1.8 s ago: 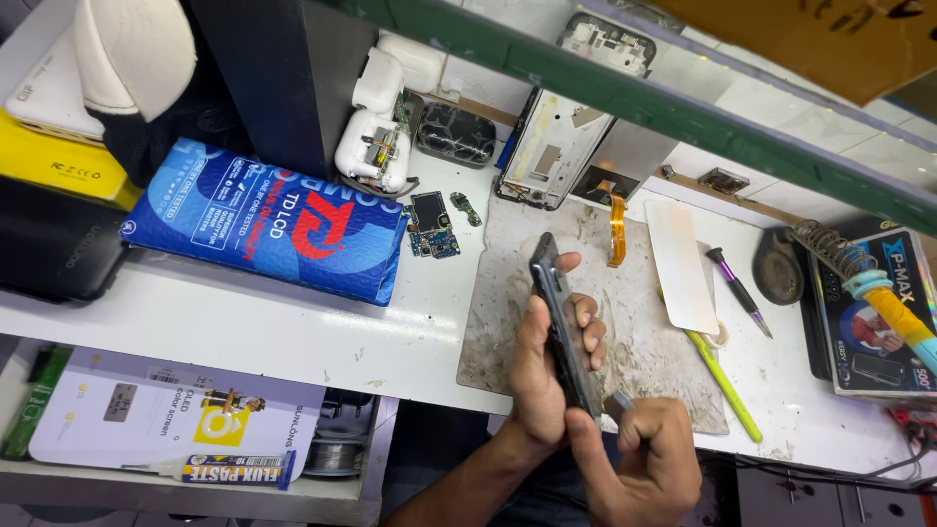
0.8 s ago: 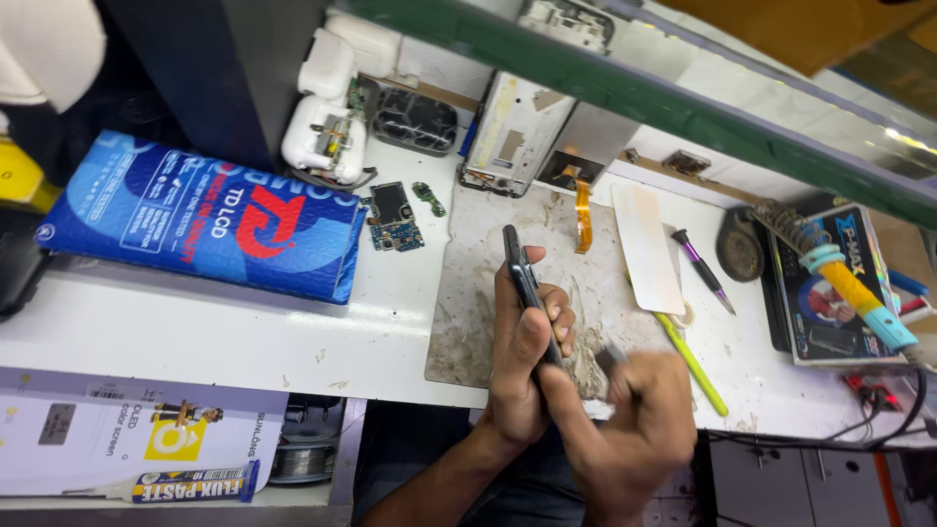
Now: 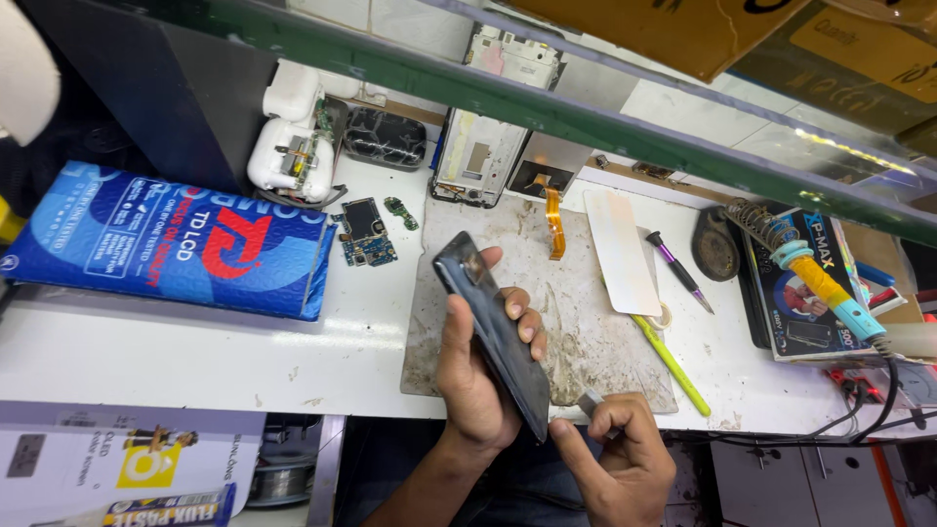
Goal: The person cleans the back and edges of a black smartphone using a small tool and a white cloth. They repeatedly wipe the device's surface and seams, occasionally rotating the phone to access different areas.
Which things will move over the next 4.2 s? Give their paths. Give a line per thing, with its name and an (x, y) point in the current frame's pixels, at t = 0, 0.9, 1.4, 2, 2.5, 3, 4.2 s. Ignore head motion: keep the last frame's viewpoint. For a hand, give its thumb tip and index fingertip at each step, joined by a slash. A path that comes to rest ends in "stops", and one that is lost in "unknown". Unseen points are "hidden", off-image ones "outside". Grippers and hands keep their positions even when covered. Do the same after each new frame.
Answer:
black smartphone: (495, 337) hidden hidden (583, 316) (567, 304) (570, 301) (581, 300)
small metal blade tool: (590, 403) hidden hidden (710, 356) (670, 337) (678, 311) (659, 315)
left hand: (444, 306)/(493, 257) (701, 301)/(656, 244) unknown

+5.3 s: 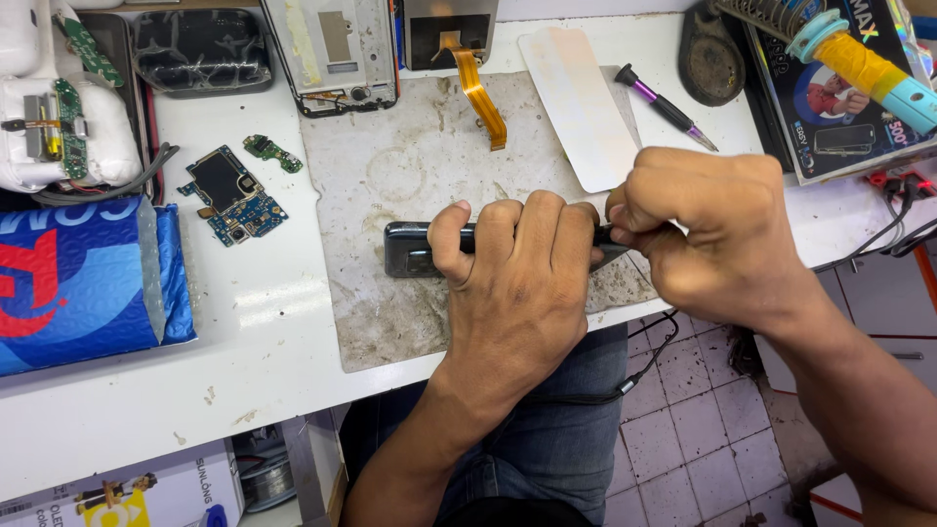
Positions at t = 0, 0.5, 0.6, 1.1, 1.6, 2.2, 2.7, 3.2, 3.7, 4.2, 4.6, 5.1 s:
black smartphone: (505, 243) (509, 240) (516, 242) (680, 343) (541, 462) (459, 309) (449, 301) (542, 317) (554, 370) (528, 386) (495, 379) (485, 381)
small metal blade tool: (615, 231) (619, 222) (692, 194) (797, 327) (661, 209) (597, 195) (585, 181) (632, 192) (597, 268) (584, 237) (611, 215) hidden
small white magnifying loupe: (649, 169) (649, 169) (649, 169) (649, 169) (649, 169) (649, 169) (649, 169) (649, 169) (649, 169) (649, 169) (649, 169) (661, 190)
left hand: (598, 233)/(580, 227) (595, 233)/(582, 223) (597, 234)/(586, 220) (715, 359)/(683, 323) (478, 377)/(606, 361) (380, 177)/(526, 239) (379, 190)/(515, 235) (477, 224)/(590, 221) (515, 288)/(570, 260) (427, 294)/(520, 253) (395, 287)/(503, 254) (383, 297)/(486, 255)
right hand: (639, 220)/(647, 226) (625, 227)/(655, 225) (669, 194)/(688, 188) (704, 323)/(735, 280) (634, 217)/(609, 201) (579, 195)/(561, 183) (569, 189)/(562, 162) (641, 200)/(645, 173) (593, 281)/(600, 257) (582, 244)/(580, 232) (609, 225)/(608, 206) (648, 157)/(683, 132)

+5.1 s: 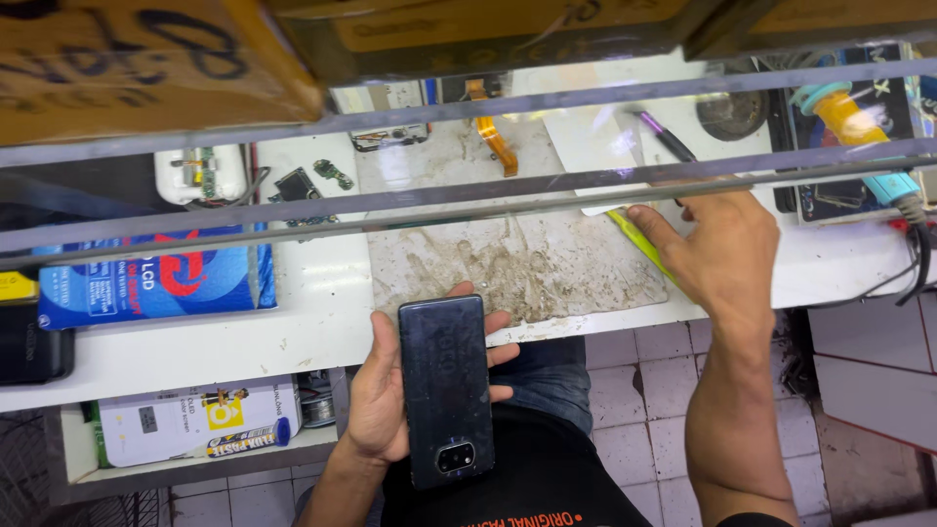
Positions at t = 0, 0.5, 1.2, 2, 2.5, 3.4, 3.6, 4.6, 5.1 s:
black smartphone: (445, 389) (438, 407) (483, 437) (497, 466) (500, 456) (506, 457) (505, 429) (509, 436) (510, 437)
small metal blade tool: hidden hidden (574, 335) (516, 408) hidden hidden hidden (521, 398) (524, 399)
small white magnifying loupe: (641, 238) (642, 269) (467, 263) stops
left hand: (375, 315)/(466, 288) (370, 325)/(463, 300) (432, 379)/(522, 382) (472, 408)/(539, 420) (476, 407)/(543, 413) (490, 386)/(561, 396) (479, 385)/(538, 392) (493, 392)/(552, 416) (497, 393)/(554, 422)
right hand: (631, 213)/(667, 192) (645, 288)/(673, 267) (572, 346)/(581, 318) (532, 414)/(533, 398) (626, 408)/(644, 393) (598, 419)/(608, 407) (592, 414)/(599, 402) (537, 401)/(537, 386) (537, 400)/(538, 387)

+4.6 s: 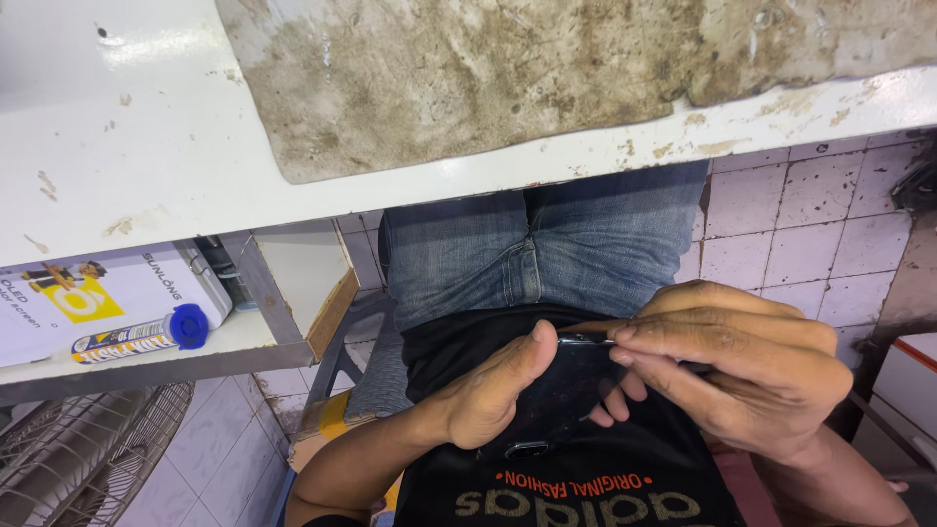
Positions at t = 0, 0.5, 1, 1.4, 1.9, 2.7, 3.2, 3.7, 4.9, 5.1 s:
black smartphone: (556, 395) (556, 395) (557, 381) (552, 381) (568, 404) (572, 400) (576, 402) (582, 398) stops
small metal blade tool: (594, 341) (598, 342) (596, 318) (590, 306) (598, 348) (599, 342) (602, 348) (609, 341) (616, 349) (613, 349)
left hand: (534, 321)/(631, 363) (541, 323)/(632, 373) (534, 302)/(624, 362) (524, 290)/(618, 346) (539, 339)/(615, 394) (553, 334)/(617, 400) (556, 340)/(607, 404) (564, 332)/(619, 399) (573, 344)/(623, 391) (573, 339)/(622, 397)
right hand: (624, 349)/(632, 322) (625, 347)/(631, 324) (620, 336)/(624, 319) (607, 326)/(605, 303) (619, 326)/(626, 347) (628, 333)/(635, 343) (619, 327)/(638, 353) (638, 334)/(650, 338) (662, 347)/(654, 357) (655, 347)/(668, 349)

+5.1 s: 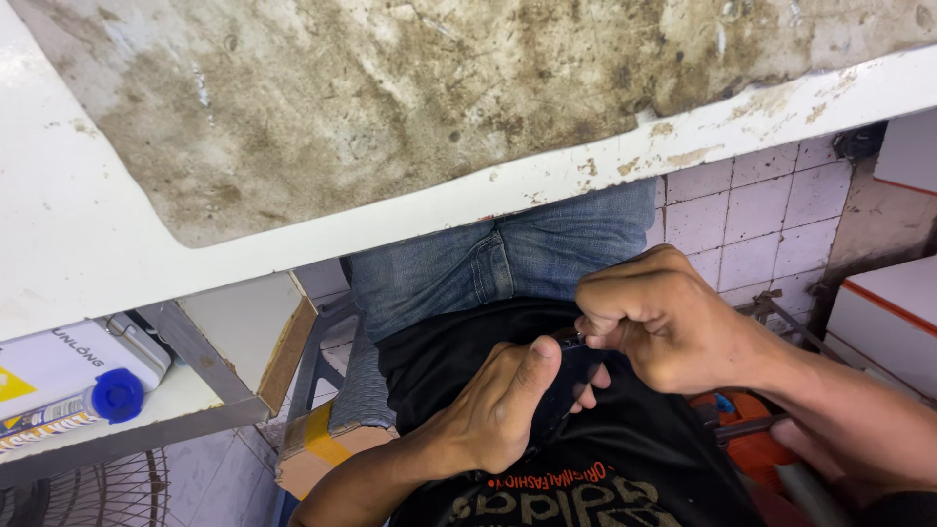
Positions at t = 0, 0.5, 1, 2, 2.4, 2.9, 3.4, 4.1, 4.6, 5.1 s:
black smartphone: (559, 392) (563, 398) (556, 395) (564, 399) (564, 397) (551, 387) (540, 376) (505, 371) (475, 378) (474, 371)
small metal blade tool: (581, 337) (582, 350) (593, 354) (591, 358) (595, 358) (580, 333) (577, 319) (572, 302) (551, 317) (548, 311)
left hand: (535, 338)/(596, 384) (549, 346)/(604, 399) (545, 349)/(611, 356) (556, 349)/(607, 397) (558, 344)/(601, 400) (537, 319)/(593, 384) (528, 301)/(584, 371) (537, 275)/(574, 352) (528, 287)/(534, 380) (522, 287)/(550, 351)
right hand: (624, 328)/(635, 331) (591, 347)/(631, 335) (618, 341)/(637, 370) (612, 356)/(632, 358) (607, 344)/(642, 360) (620, 324)/(627, 332) (627, 318)/(604, 316) (571, 307)/(598, 304) (560, 308)/(580, 323) (552, 311)/(576, 319)

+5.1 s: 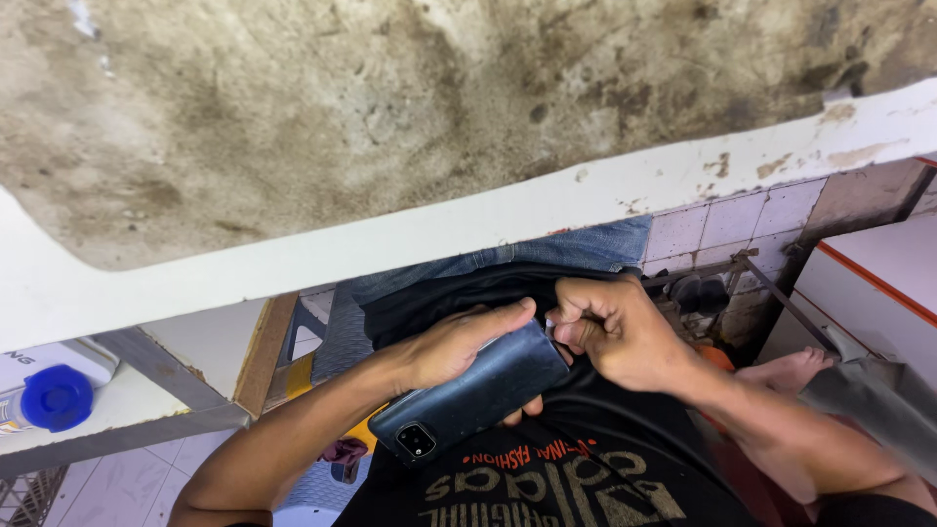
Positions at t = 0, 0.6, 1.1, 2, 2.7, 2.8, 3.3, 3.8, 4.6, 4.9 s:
left hand: (524, 301)/(553, 370) (525, 303)/(535, 385) (524, 297)/(528, 384) (527, 309)/(526, 396) (522, 301)/(531, 383) (519, 300)/(528, 379) (521, 300)/(530, 381) (531, 289)/(530, 380) (542, 298)/(543, 377) (537, 296)/(542, 375)
right hand: (555, 325)/(582, 334) (559, 324)/(577, 332) (549, 315)/(577, 328) (560, 333)/(576, 348) (556, 329)/(569, 336) (554, 329)/(567, 336) (562, 331)/(567, 329) (557, 316)/(563, 313) (564, 321)/(595, 326) (557, 324)/(580, 326)

